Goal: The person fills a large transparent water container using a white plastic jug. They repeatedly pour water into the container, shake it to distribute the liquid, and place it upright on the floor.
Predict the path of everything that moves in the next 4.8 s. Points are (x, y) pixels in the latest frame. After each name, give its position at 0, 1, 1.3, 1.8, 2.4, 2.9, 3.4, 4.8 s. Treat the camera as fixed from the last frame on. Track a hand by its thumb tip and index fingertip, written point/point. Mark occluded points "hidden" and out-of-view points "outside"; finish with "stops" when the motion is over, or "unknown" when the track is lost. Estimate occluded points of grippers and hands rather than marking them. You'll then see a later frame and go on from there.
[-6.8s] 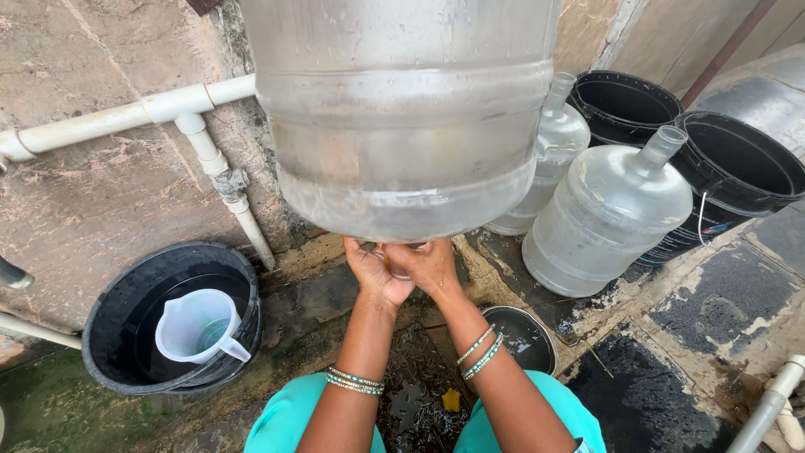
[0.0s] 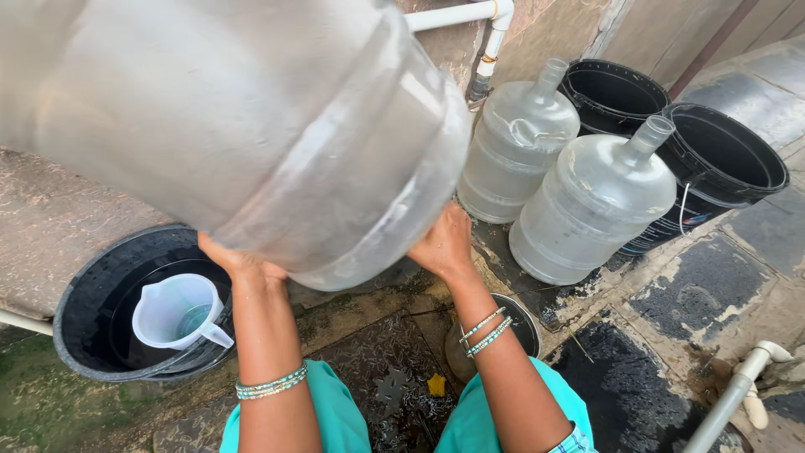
large transparent water container: (239, 113) (307, 114) (393, 125) (486, 121) (370, 132) (533, 126) (257, 124) (450, 143)
left hand: (202, 196)/(230, 163) (236, 192)/(248, 159) (265, 181)/(277, 143) (261, 178)/(283, 147) (247, 185)/(267, 150) (248, 172)/(281, 142) (212, 208)/(227, 180) (265, 173)/(293, 148)
right hand: (400, 229)/(416, 216) (392, 231)/(406, 210) (393, 235)/(408, 213) (410, 223)/(412, 210) (396, 234)/(418, 206) (408, 220)/(424, 194) (404, 236)/(425, 201) (403, 232)/(422, 211)

